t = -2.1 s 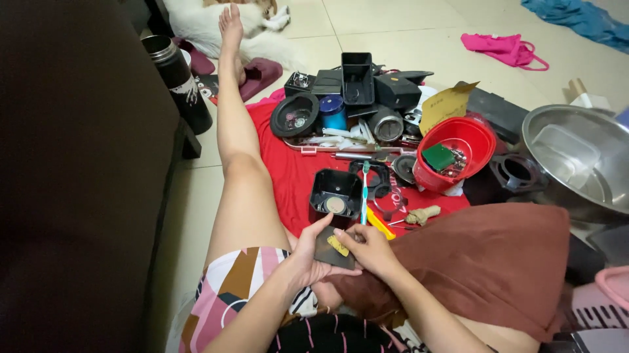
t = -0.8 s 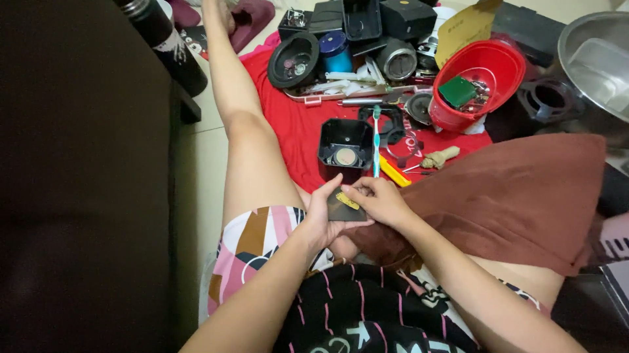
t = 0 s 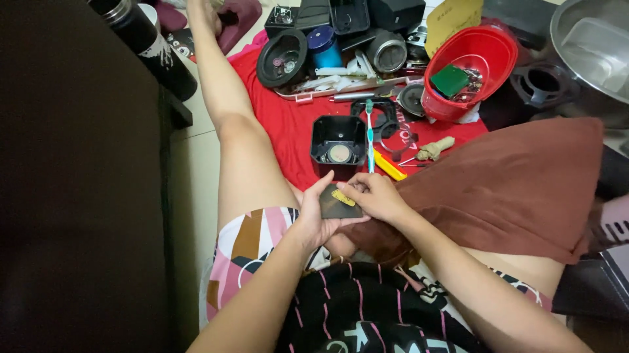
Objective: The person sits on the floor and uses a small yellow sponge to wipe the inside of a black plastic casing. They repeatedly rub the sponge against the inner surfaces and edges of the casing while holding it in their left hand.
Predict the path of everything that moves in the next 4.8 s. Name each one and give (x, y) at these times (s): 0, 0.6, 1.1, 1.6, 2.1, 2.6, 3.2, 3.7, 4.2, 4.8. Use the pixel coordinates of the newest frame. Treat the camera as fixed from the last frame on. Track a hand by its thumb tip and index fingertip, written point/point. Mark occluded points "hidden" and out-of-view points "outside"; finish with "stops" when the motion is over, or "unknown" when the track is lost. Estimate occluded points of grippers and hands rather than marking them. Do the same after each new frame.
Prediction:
dark square plastic panel: (339, 203) (339, 201) (337, 201) (339, 199) (310, 205) (262, 193) (265, 193) (263, 181) (279, 167) (272, 176)
small yellow sponge piece: (343, 198) (344, 196) (343, 201) (347, 192) (312, 202) hidden hidden hidden hidden hidden
left hand: (330, 170)/(354, 181) (329, 168)/(351, 181) (327, 166)/(354, 183) (328, 163)/(357, 178) (291, 165)/(319, 183) (232, 168)/(275, 161) (249, 158)/(279, 164) (251, 147)/(273, 166) (271, 145)/(306, 165) (262, 145)/(291, 167)
right hand: (342, 189)/(347, 190) (344, 189)/(348, 191) (342, 194)/(349, 190) (344, 185)/(354, 183) (309, 194)/(325, 200) (253, 185)/(273, 190) (261, 196)/(275, 201) (260, 201)/(275, 205) (276, 187)/(285, 188) (271, 188)/(284, 193)

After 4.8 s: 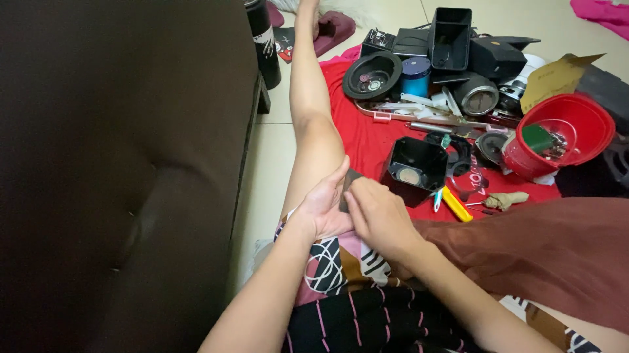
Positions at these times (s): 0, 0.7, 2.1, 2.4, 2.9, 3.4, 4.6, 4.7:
dark square plastic panel: (350, 184) (360, 192) (375, 193) (383, 196) (368, 196) (372, 196) (358, 193) (361, 195)
left hand: (348, 152)/(373, 180) (361, 146)/(389, 182) (368, 165)/(393, 180) (375, 157)/(402, 172) (353, 157)/(385, 171) (360, 159)/(398, 170) (345, 151)/(381, 171) (346, 155)/(378, 173)
right hand: (346, 195)/(355, 203) (362, 191)/(370, 199) (377, 190)/(384, 200) (392, 188)/(394, 194) (379, 196)/(377, 202) (377, 206)/(383, 212) (371, 203)/(378, 208) (372, 203)/(381, 208)

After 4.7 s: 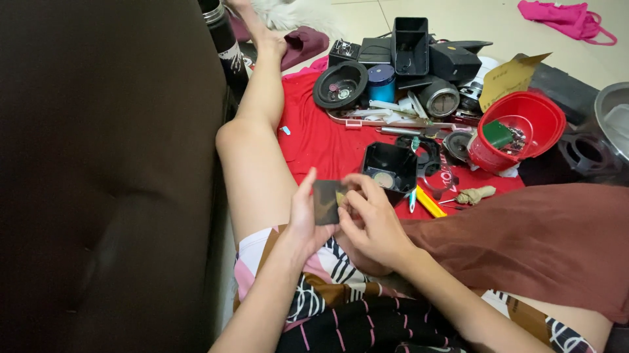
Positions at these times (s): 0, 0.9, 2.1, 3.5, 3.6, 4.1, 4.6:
dark square plastic panel: (329, 202) (422, 206) (434, 210) (433, 210) (432, 211) (436, 204) (439, 208)
small yellow sponge piece: (341, 199) (434, 223) (444, 225) (441, 226) (441, 227) (445, 220) (448, 223)
small light blue scrap: (285, 129) (285, 129) (285, 129) (335, 144) (366, 135) hidden hidden
left hand: (313, 164)/(346, 179) (288, 140)/(280, 133) (317, 135)/(317, 120) (341, 144)/(345, 138) (368, 123)/(374, 134) (314, 136)/(302, 129) (286, 168)/(276, 149)
right hand: (338, 210)/(347, 213) (436, 209)/(430, 211) (443, 208)/(442, 208) (439, 210)/(438, 212) (446, 212)/(440, 215) (445, 205)/(446, 211) (445, 205)/(446, 211)

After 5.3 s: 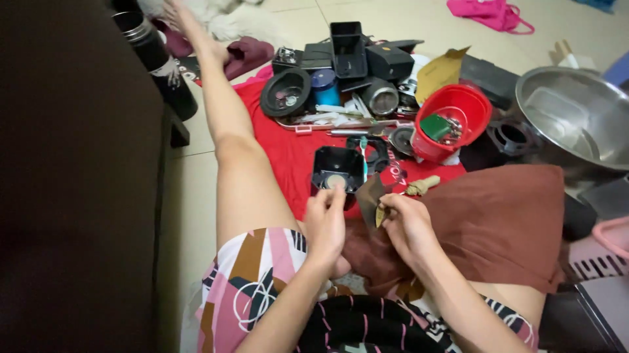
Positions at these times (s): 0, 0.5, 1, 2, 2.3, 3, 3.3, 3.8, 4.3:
dark square plastic panel: (371, 201) (336, 217) stops
small yellow sponge piece: (379, 216) (346, 218) (348, 216) (342, 220) (334, 227) (346, 222) (341, 226) (346, 220) (344, 214)
left hand: (341, 187)/(346, 199) (312, 192)/(352, 192) (311, 193)/(350, 192) (310, 197)/(347, 193) (310, 198)/(346, 194) (312, 198)/(346, 195) stops
right hand: (377, 199)/(381, 199) (333, 226)/(341, 212) (349, 206)/(356, 206) (335, 216)/(342, 214) (325, 227)/(339, 215) (338, 220)/(342, 214) (333, 224)/(341, 216) (341, 213)/(344, 214) (345, 205)/(349, 217)

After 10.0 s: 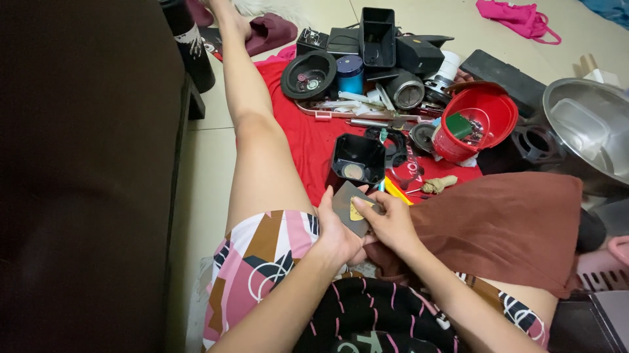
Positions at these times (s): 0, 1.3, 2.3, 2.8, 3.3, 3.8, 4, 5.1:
right hand: (350, 205)/(356, 209) (348, 209)/(367, 218) (350, 218)/(361, 226) (354, 209)/(366, 216) (348, 214)/(358, 221) (348, 212)/(358, 220) (349, 214)/(359, 222) (352, 211)/(363, 218)

